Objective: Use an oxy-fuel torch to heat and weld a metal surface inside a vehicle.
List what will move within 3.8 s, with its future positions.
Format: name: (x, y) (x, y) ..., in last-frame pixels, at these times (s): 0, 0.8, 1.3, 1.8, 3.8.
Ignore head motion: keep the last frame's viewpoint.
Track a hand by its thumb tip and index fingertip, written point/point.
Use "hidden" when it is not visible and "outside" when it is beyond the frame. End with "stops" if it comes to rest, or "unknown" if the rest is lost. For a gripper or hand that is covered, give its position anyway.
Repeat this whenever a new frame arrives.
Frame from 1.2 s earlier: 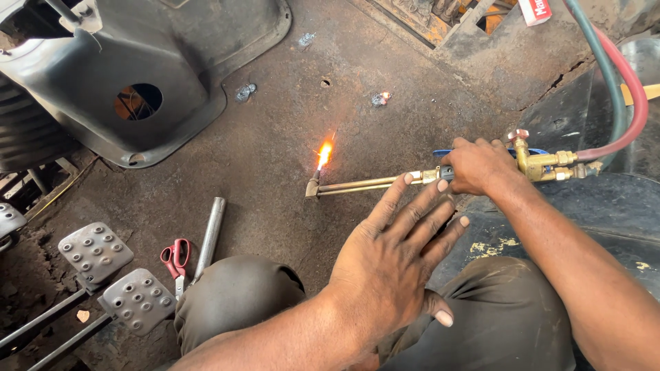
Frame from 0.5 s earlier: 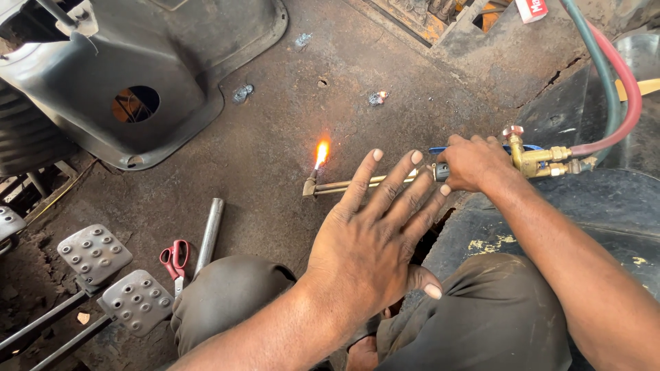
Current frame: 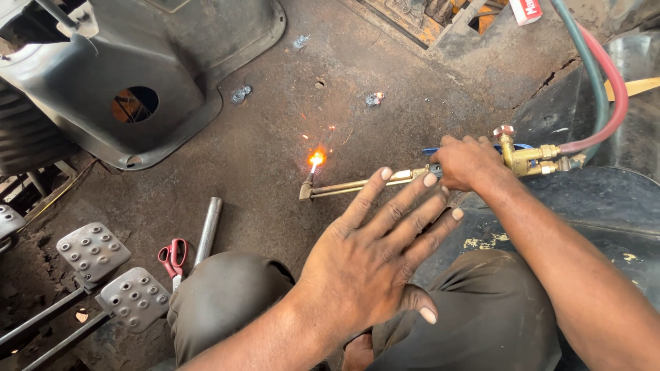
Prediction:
brass oxy-fuel torch: (434, 171) (434, 171) (432, 172) (429, 172) (471, 177)
left hand: (437, 321)/(455, 218) (444, 329)/(460, 224) (401, 370)/(433, 249) outside/(404, 271) outside/(627, 366)
right hand: (441, 187)/(430, 165) (439, 188)/(430, 165) (443, 186)/(432, 168) (441, 186)/(427, 167) (486, 194)/(470, 164)

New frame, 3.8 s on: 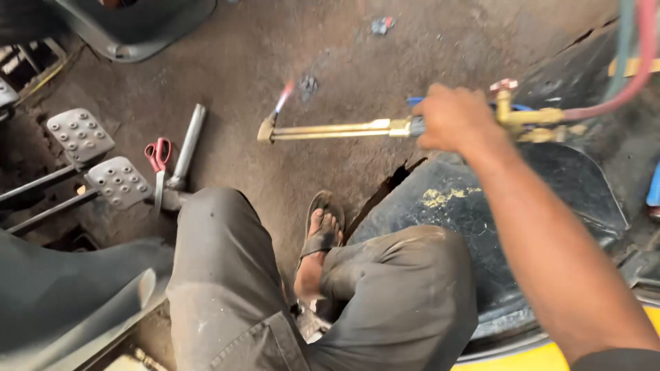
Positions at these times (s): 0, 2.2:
brass oxy-fuel torch: (417, 126) (391, 126)
right hand: (428, 142)/(418, 114) (401, 138)/(403, 124)

